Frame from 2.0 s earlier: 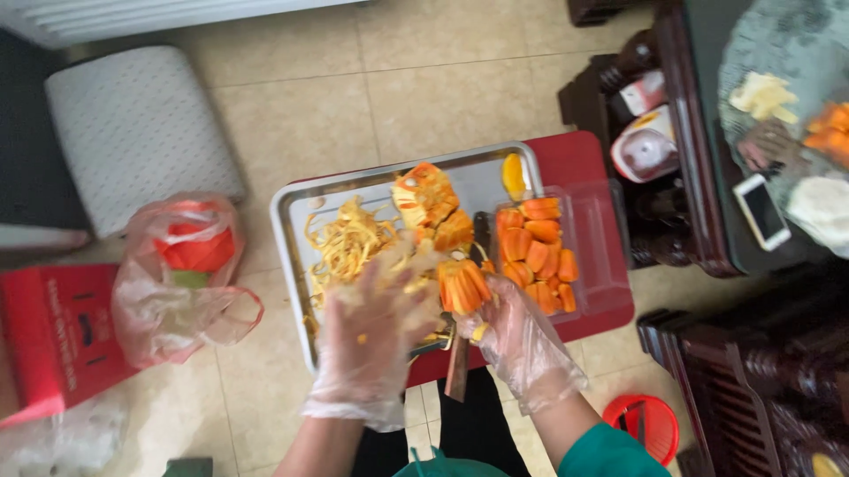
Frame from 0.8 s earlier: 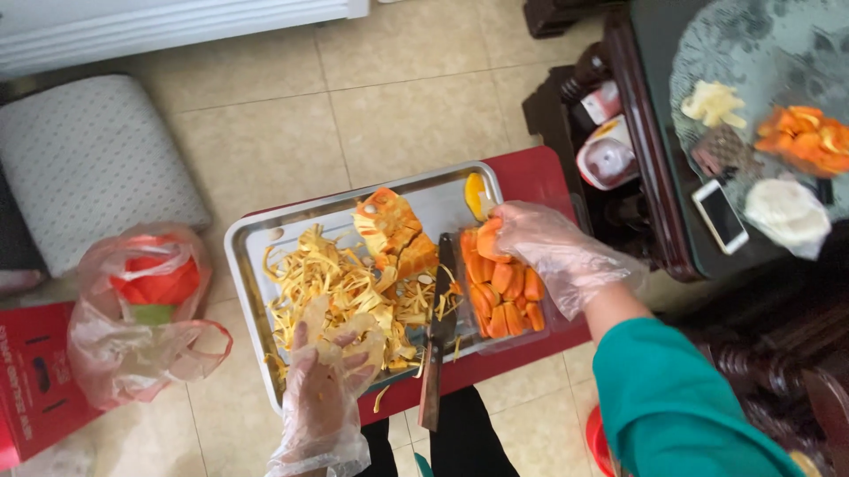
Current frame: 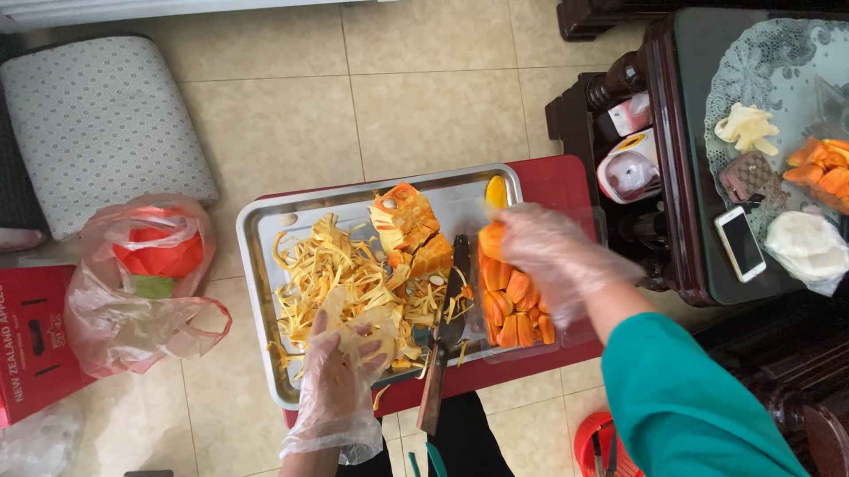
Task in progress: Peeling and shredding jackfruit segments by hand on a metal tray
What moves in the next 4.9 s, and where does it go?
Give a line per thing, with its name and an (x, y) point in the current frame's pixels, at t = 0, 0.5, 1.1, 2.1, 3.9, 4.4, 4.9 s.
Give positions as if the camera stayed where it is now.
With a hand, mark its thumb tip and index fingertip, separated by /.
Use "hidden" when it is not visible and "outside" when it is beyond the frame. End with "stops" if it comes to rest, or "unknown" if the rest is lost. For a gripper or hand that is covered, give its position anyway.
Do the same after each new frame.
left hand: (332, 333)/(324, 311) (335, 333)/(326, 315) (372, 317)/(359, 298) (467, 286)/(464, 282) (349, 333)/(358, 306) (454, 274)/(458, 259) (498, 234)/(484, 241)
right hand: (490, 237)/(482, 204) (534, 237)/(484, 220) (495, 242)/(466, 201) (482, 235)/(484, 226) (588, 234)/(595, 227) (512, 260)/(520, 230) (516, 254)/(506, 234)

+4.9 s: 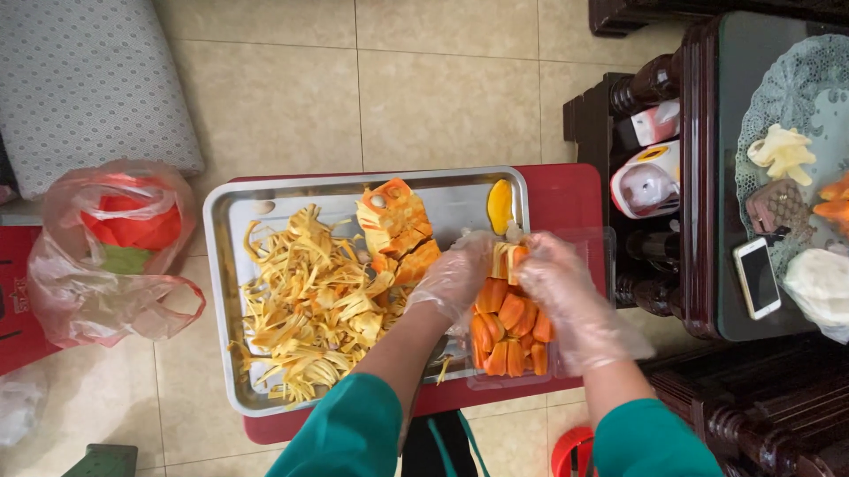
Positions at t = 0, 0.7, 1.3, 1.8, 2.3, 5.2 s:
single orange jackfruit pod: hidden (578, 278) (446, 365) (391, 397) (367, 417) hidden
left hand: (502, 247)/(486, 251) (498, 284)/(483, 252) (438, 377)/(448, 318) (395, 422)/(372, 398) (363, 438)/(348, 416) (516, 255)/(517, 257)
right hand: (521, 275)/(512, 249) (598, 273)/(561, 238) (442, 390)/(467, 320) (404, 412)/(410, 380) (396, 409)/(394, 403) (503, 463)/(506, 426)

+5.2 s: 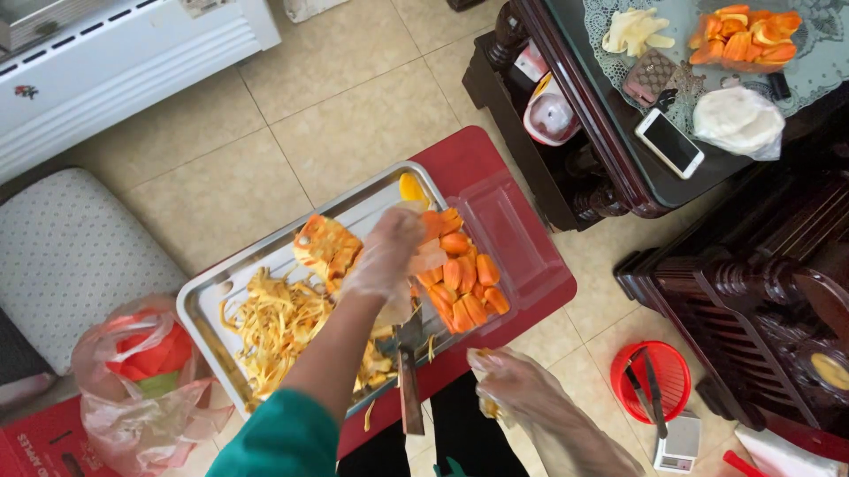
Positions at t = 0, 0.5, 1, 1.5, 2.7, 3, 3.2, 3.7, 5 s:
bunch of yellow jackfruit strands: (490, 404) (523, 374) hidden hidden hidden (454, 230) (463, 223) (468, 240) hidden
left hand: (415, 220)/(419, 222) (445, 229)/(449, 211) (435, 197)/(428, 215) (439, 165)/(430, 178) (214, 313)/(247, 279) (213, 323)/(243, 308) (232, 322)/(256, 293) (206, 345)/(269, 300) (185, 414)/(229, 353)
right hand: (478, 386)/(476, 358) (520, 355)/(512, 330) (478, 209)/(474, 184) (475, 217)/(465, 204) (440, 214)/(443, 225) (449, 221)/(451, 229) (442, 203)/(444, 204) (445, 219)/(432, 215) (289, 440)/(292, 402)

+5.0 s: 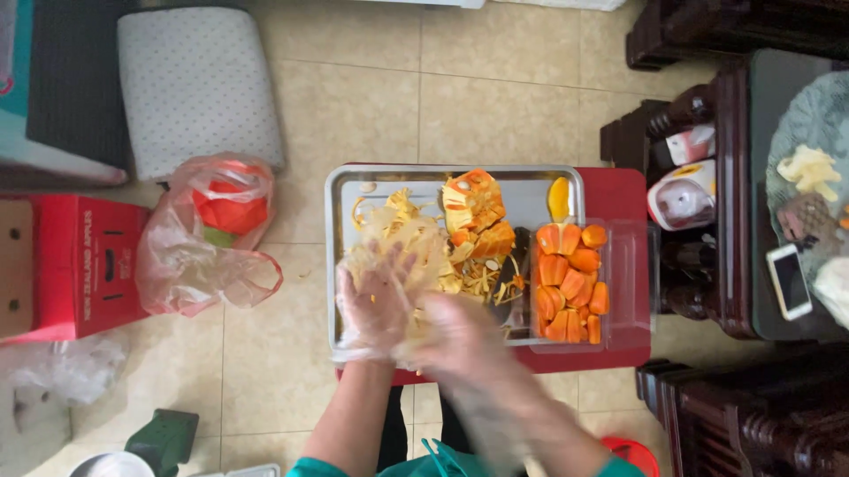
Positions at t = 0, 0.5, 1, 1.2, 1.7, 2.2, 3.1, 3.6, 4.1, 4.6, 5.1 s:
large jackfruit chunk: (472, 201) (472, 201) (472, 201) (472, 201) (472, 201) (472, 201) (461, 211) (446, 220) (448, 219) (454, 219) (447, 211)
small fibrous jackfruit segment: (494, 240) (494, 240) (494, 240) (494, 240) (494, 240) (494, 240) (483, 232) (473, 243) (469, 254) (509, 275) (556, 285)
left hand: (340, 268)/(381, 239) (334, 279)/(353, 245) (320, 269)/(310, 263) (319, 274)/(311, 263) (350, 276)/(355, 272) (446, 229)/(452, 219) (466, 206)/(472, 192) (459, 218)/(451, 193) (456, 219)/(451, 197) (463, 205)/(453, 180) (471, 213)/(409, 172)
right hand: (416, 340)/(422, 310) (371, 362)/(367, 364) (414, 316)/(419, 288) (409, 317)/(418, 288) (507, 301)/(515, 269) (498, 247)/(491, 223) (486, 235)/(490, 225) (478, 244)/(483, 225) (474, 260)/(487, 238) (502, 289)/(516, 262) (557, 314)/(578, 232)

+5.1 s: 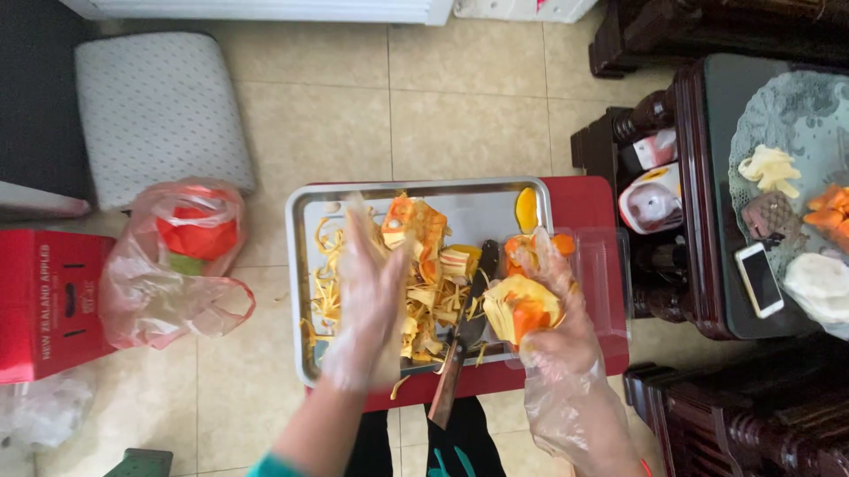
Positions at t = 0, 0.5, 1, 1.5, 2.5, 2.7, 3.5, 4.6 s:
small fibrous jackfruit segment: (523, 309) (460, 377) (438, 475) outside outside (401, 474) (410, 449) (391, 412)
left hand: (423, 242)/(363, 199) (478, 435)/(446, 322) outside/(443, 362) outside/(424, 378) outside/(437, 397) (401, 458)/(425, 369) (400, 453)/(410, 342) (433, 416)/(377, 307)
right hand: (524, 340)/(542, 252) (464, 404)/(485, 343) (486, 458)/(485, 458) (473, 470)/(482, 470) (523, 409)/(505, 350) (477, 378)/(490, 359) (462, 427)/(455, 373) (452, 416)/(420, 433)

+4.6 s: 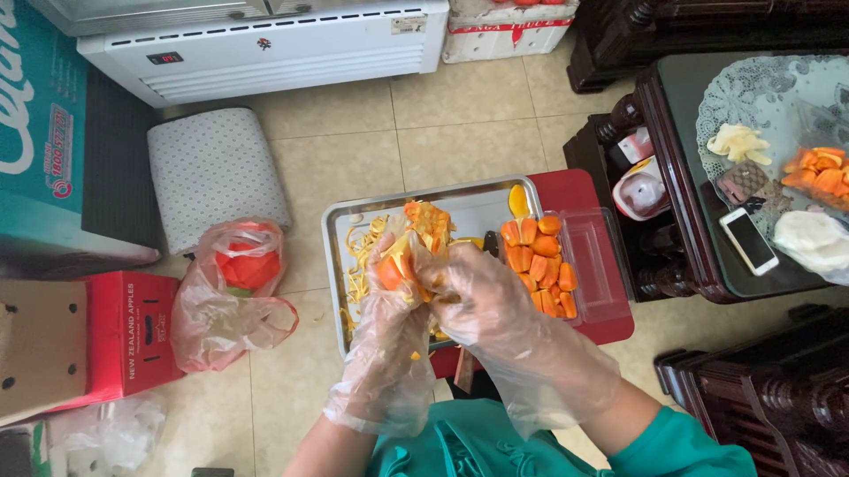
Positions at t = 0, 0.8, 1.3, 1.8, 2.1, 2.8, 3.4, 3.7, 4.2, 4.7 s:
small fibrous jackfruit segment: (401, 269) (363, 254) (389, 263) (405, 261) (409, 264) (408, 266) (407, 258) (423, 259) (412, 255) (412, 269)
left hand: (432, 286)/(391, 239) (355, 260)/(357, 237) (386, 268)/(360, 235) (422, 278)/(391, 242) (423, 278)/(389, 244) (416, 275)/(395, 251) (418, 269)/(393, 249) (420, 273)/(404, 249) (390, 249)/(402, 245) (394, 280)/(416, 260)
right hand: (444, 282)/(418, 270) (438, 276)/(444, 278) (438, 265)/(434, 263) (431, 278)/(417, 231) (445, 277)/(418, 228) (446, 287)/(430, 236) (438, 280)/(422, 230) (448, 269)/(426, 234) (438, 237)/(424, 203) (423, 263)/(406, 232)

